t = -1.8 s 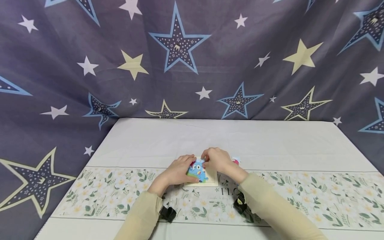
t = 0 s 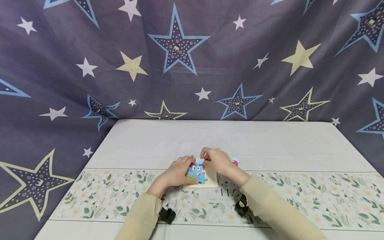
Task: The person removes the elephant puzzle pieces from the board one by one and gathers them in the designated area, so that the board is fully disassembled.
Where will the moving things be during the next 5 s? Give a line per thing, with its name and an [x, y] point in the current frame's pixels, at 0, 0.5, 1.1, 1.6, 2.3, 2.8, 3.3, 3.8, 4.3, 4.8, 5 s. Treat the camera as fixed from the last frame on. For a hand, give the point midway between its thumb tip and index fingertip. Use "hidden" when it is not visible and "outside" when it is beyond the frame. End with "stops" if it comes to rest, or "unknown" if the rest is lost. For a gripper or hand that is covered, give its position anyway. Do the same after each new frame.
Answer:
light blue puzzle piece with pink tabs: [200, 161] [202, 159] [216, 158] [226, 158] [241, 159] [247, 159] stops
right hand: [198, 161] [201, 158] [215, 156] [225, 156] [239, 157] [245, 155] stops

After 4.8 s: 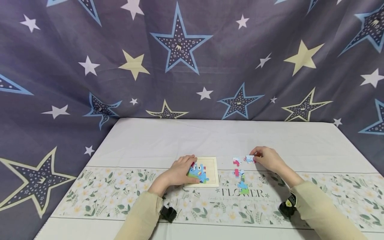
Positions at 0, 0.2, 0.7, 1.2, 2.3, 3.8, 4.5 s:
right hand: [248, 156] [247, 156] [246, 155] [225, 157] [198, 166] stops

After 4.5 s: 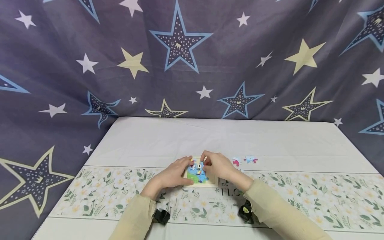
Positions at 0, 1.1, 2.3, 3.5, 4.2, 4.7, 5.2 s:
blue puzzle piece with elephant eye: [200, 167] [208, 166] [236, 166] [254, 169] [255, 171] stops
right hand: [198, 165] [205, 160] [234, 160] [250, 164] stops

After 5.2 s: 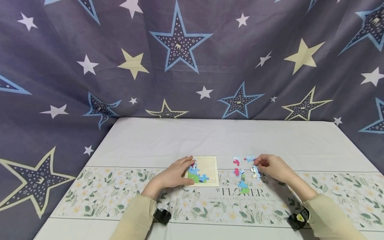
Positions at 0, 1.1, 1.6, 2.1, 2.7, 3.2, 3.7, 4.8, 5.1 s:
right hand: [251, 165] [251, 165] [240, 162] [218, 163] [200, 173] [198, 177] [198, 178] [197, 176] [198, 174]

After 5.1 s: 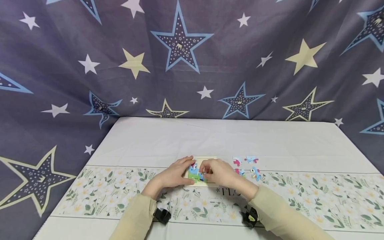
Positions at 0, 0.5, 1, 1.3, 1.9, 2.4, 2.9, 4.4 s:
blue and green puzzle piece: [202, 177] [210, 174] [223, 172] [234, 173] [249, 180] [259, 187] stops
right hand: [198, 174] [207, 169] [220, 168] [230, 169] [247, 175] [254, 181] stops

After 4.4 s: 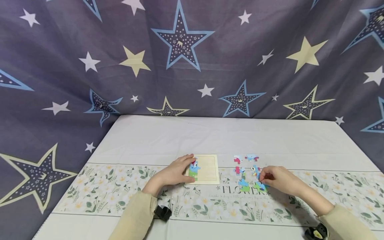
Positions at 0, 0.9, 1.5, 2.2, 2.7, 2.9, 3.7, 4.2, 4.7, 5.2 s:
right hand: [257, 181] [250, 170] [225, 157] [199, 158] [189, 159] [189, 160] [189, 161] [189, 159] stops

